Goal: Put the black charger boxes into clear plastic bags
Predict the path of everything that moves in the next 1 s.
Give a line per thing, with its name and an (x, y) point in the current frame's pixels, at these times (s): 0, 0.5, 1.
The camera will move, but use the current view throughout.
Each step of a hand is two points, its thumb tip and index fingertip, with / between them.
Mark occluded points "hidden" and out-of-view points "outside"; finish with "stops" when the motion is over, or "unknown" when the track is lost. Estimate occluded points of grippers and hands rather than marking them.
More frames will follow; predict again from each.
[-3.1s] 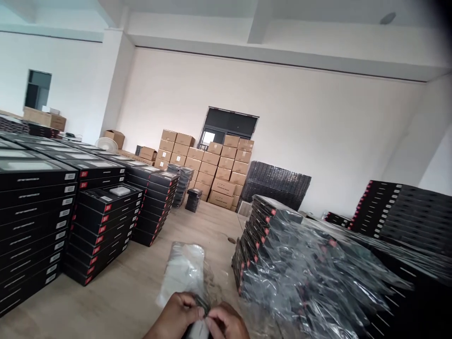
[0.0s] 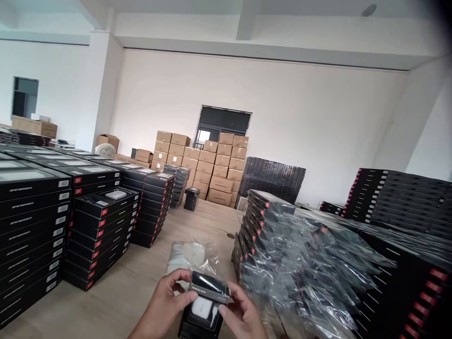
black charger box: (203, 307) (203, 309) (216, 303)
clear plastic bag: (209, 274) (207, 287) (216, 301)
left hand: (196, 293)/(194, 279) (192, 315)/(193, 299) unknown
right hand: (220, 306)/(220, 285) (208, 331)/(205, 298) (231, 293)/(226, 285)

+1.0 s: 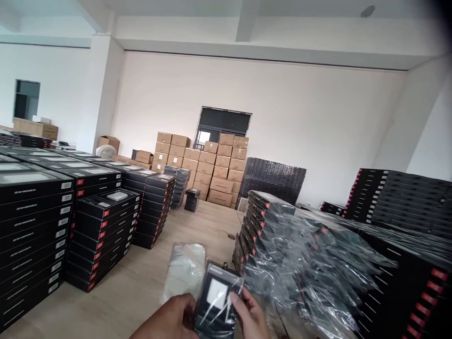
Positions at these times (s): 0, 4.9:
black charger box: (217, 302) (222, 262)
clear plastic bag: (217, 300) (222, 262)
black charger box: (109, 201) (192, 327)
clear plastic bag: (185, 269) (189, 294)

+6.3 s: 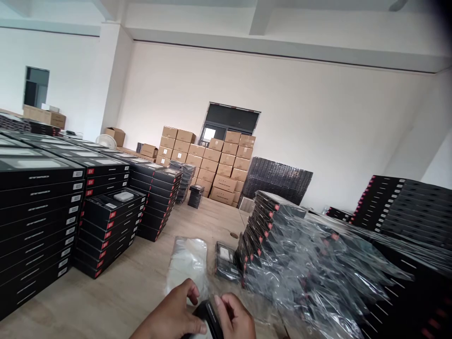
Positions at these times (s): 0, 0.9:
black charger box: (206, 324) (202, 314)
left hand: (201, 331)/(197, 301) (198, 292)/(201, 282)
right hand: (217, 297)/(219, 312) (227, 304)/(227, 312)

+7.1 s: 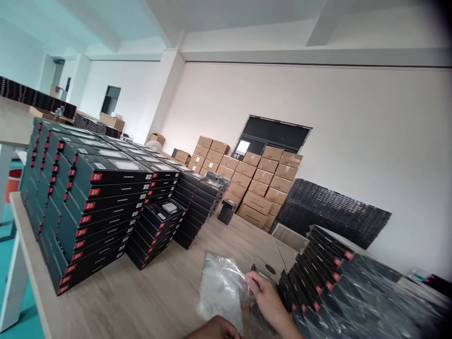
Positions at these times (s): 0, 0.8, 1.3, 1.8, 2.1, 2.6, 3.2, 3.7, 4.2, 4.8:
clear plastic bag: (226, 285) (237, 323) (238, 327) (243, 327) (260, 333) (247, 336) (246, 324) (250, 333) (245, 325) (244, 306)
left hand: outside outside outside outside outside/(234, 322) outside outside/(228, 321) (230, 324)/(232, 314) (223, 312)/(224, 302) (225, 310)/(227, 306)
right hand: (245, 275)/(246, 288) outside outside outside/(255, 336) outside outside outside outside outside outside

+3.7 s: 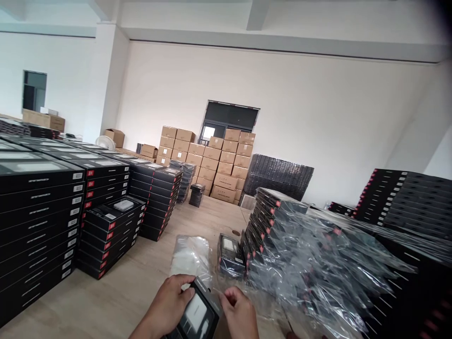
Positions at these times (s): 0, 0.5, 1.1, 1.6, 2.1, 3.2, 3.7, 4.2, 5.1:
black charger box: (196, 314) (192, 306) (193, 303) (198, 298) (205, 297) (206, 301) (206, 301) (212, 296) (203, 271)
clear plastic bag: (214, 287) (209, 283) (207, 268) (209, 263) (212, 268) (210, 274) (210, 283) (213, 291) (202, 273)
left hand: (194, 288)/(197, 279) (189, 281)/(192, 272) (190, 278)/(193, 274) (193, 270)/(195, 265) (197, 278)/(197, 269) (196, 290)/(193, 285) unknown
right hand: (221, 290)/(223, 301) (220, 296)/(217, 301) (218, 290)/(218, 297) (227, 276)/(223, 288) (228, 284)/(227, 276) (218, 311)/(213, 297) (208, 336)/(209, 301) (225, 290)/(219, 279) (216, 300)/(223, 301)

